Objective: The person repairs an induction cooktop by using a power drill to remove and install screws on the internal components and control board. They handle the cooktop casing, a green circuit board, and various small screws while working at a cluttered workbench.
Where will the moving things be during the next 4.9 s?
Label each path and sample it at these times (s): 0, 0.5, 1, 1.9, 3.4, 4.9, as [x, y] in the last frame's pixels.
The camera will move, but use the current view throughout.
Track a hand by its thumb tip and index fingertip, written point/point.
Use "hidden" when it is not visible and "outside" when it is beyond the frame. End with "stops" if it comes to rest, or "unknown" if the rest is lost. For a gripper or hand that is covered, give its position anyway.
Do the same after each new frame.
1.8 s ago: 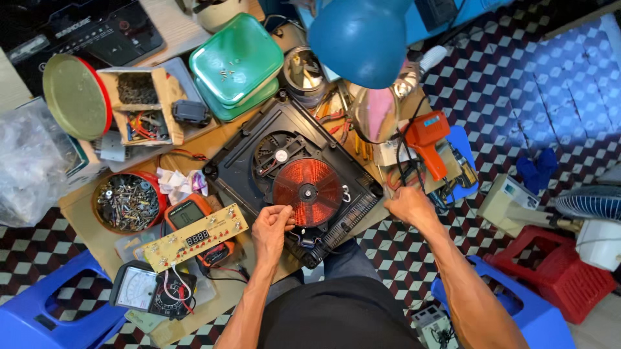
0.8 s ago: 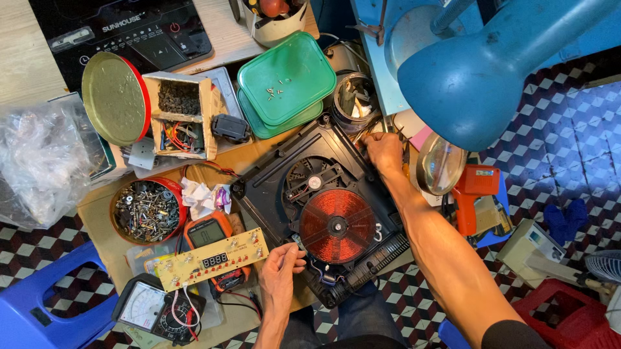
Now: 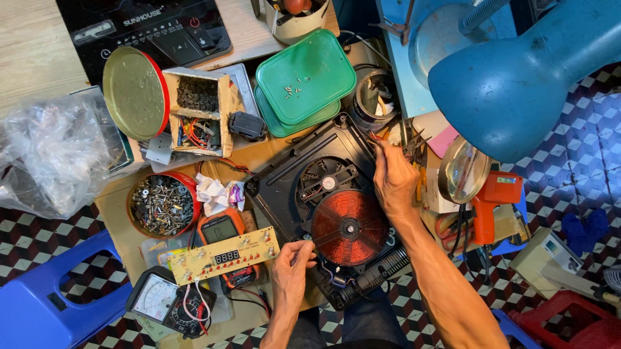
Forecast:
metal forceps: [400, 138] [338, 200] [315, 225] [354, 202] [340, 194] [345, 191]
left hand: [308, 244]/[311, 244] [340, 236]/[333, 213] [319, 228]/[326, 233] [321, 207]/[312, 183] [326, 216]/[317, 188] [322, 207]/[314, 186]
right hand: [379, 149]/[382, 144] [354, 212]/[356, 203] [341, 257]/[345, 237] [350, 230]/[375, 220] [343, 217]/[362, 206] [342, 211]/[359, 199]

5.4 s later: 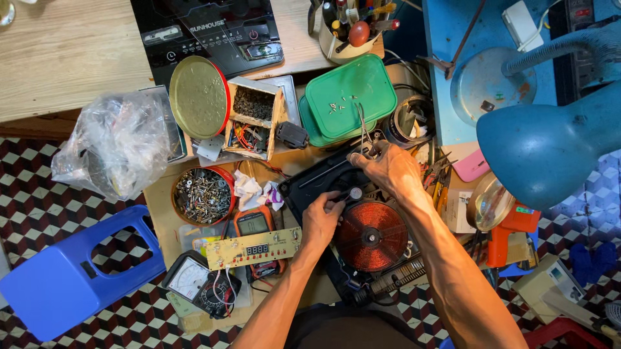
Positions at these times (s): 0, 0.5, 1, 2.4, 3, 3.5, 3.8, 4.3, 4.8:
yellow and black cordless drill: [529, 256] [529, 256] [529, 256] [518, 253] [592, 312] outside outside [481, 335] [448, 300]
metal forceps: [364, 131] [382, 212] [403, 252] [449, 224] stops
left hand: [343, 203]/[339, 194] [328, 192]/[335, 190] [339, 206]/[347, 197] [454, 273]/[445, 272] [455, 282]/[449, 282] [419, 268]/[424, 265] [371, 257]/[380, 254] [384, 239]/[387, 241] [390, 219]/[395, 210]
right hand: [351, 156]/[380, 142] [374, 235]/[377, 229] [389, 278]/[390, 272] [487, 265]/[488, 277] [537, 307]/[547, 309] outside outside outside/[475, 329] [436, 312]/[443, 292]

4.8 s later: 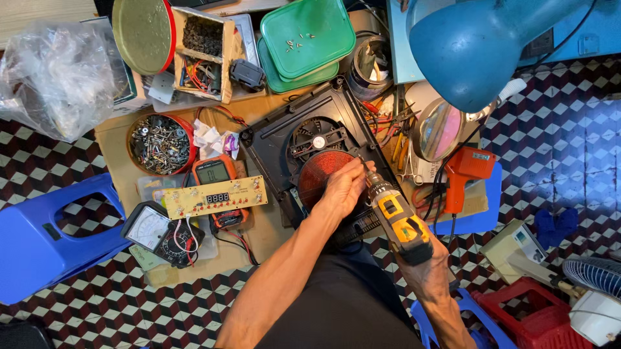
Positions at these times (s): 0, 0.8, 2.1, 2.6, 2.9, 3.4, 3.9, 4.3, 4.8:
yellow and black cordless drill: [398, 219] [393, 193] [381, 144] [380, 143] [380, 145] [395, 165] [405, 178] [415, 170] [420, 179]
left hand: [360, 165]/[366, 158] [361, 159]/[362, 154] [305, 180]/[299, 165] [304, 181]/[298, 166] [302, 182]/[297, 166] [300, 181]/[295, 162] [315, 43]/[311, 29] [323, 34]/[321, 22] [321, 30]/[315, 27]
right hand: [392, 241]/[399, 220] [389, 221]/[396, 214] [384, 168]/[395, 152] [383, 166]/[392, 147] [381, 166]/[391, 148] [392, 189]/[404, 177] [384, 216]/[386, 201] [390, 214]/[388, 201] [387, 218]/[390, 204]

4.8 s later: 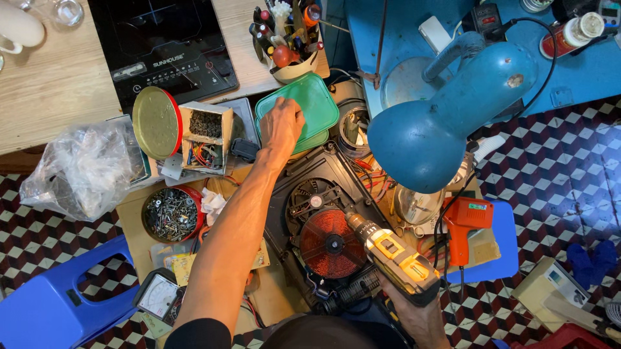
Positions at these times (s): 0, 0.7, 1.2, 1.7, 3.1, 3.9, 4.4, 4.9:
yellow and black cordless drill: [396, 258] [365, 211] [355, 189] [361, 195] [408, 302] [404, 327] [392, 327] outside
left hand: [301, 114]/[296, 112] [302, 132]/[299, 126] [315, 204]/[311, 193] [315, 185]/[316, 181] [309, 235]/[320, 224] [302, 260]/[317, 251] [302, 271]/[314, 266] [298, 272]/[311, 265]
right hand: [381, 284]/[382, 268] [358, 230]/[373, 203] [345, 205]/[363, 178] [349, 211]/[359, 199] [390, 321]/[387, 315] outside/[383, 336] outside/[375, 344] outside/[353, 332]

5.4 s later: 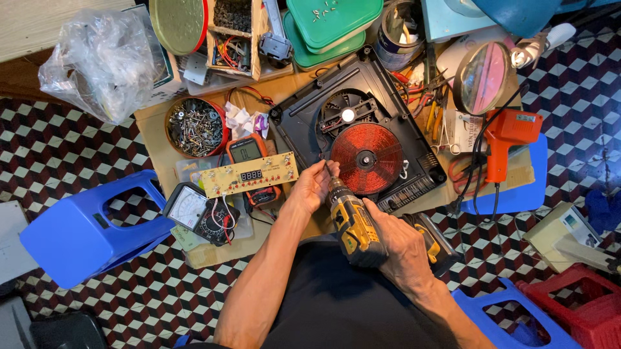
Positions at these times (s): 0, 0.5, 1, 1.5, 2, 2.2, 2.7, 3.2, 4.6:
yellow and black cordless drill: [356, 226] [347, 216] [330, 198] [312, 192] [338, 138] [329, 143] [332, 134] [326, 134] [325, 143]
left hand: [322, 161]/[330, 162] [321, 160]/[329, 161] [312, 159]/[317, 170] [306, 161]/[313, 168] [319, 152]/[317, 155] [318, 153]/[320, 146] [321, 144]/[320, 140] stops
right hand: [359, 249]/[368, 197] [353, 239]/[359, 189] [341, 223]/[349, 178] [335, 211]/[339, 179] [358, 154]/[353, 139] [357, 155]/[348, 139] [335, 162]/[338, 129] [328, 169]/[346, 145] [335, 166]/[339, 143]

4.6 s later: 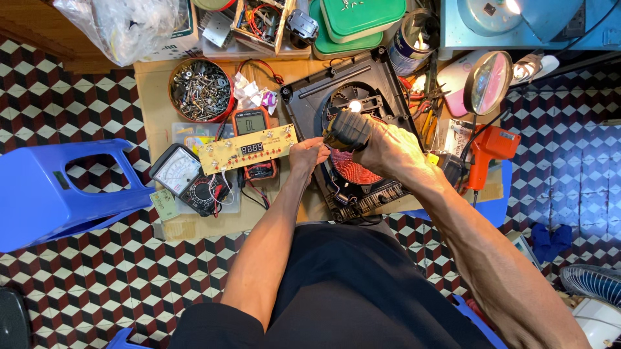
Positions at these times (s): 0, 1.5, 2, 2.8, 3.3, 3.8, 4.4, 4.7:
yellow and black cordless drill: [349, 131] [407, 103] [429, 108] [405, 83] [399, 145] [390, 170] [407, 215] [411, 250]
left hand: [321, 143]/[322, 139] [323, 138]/[322, 141] [330, 133]/[324, 132] [357, 98]/[344, 76] [361, 79]/[361, 89] [368, 92]/[365, 96] [347, 140]/[350, 141] [346, 169]/[349, 174]
right hand: [355, 154]/[361, 134] [397, 141]/[395, 110] [409, 120]/[420, 111] [392, 96]/[399, 94] [388, 171]/[384, 149] [388, 195]/[386, 174] [390, 236]/[389, 220] [401, 271]/[403, 256]

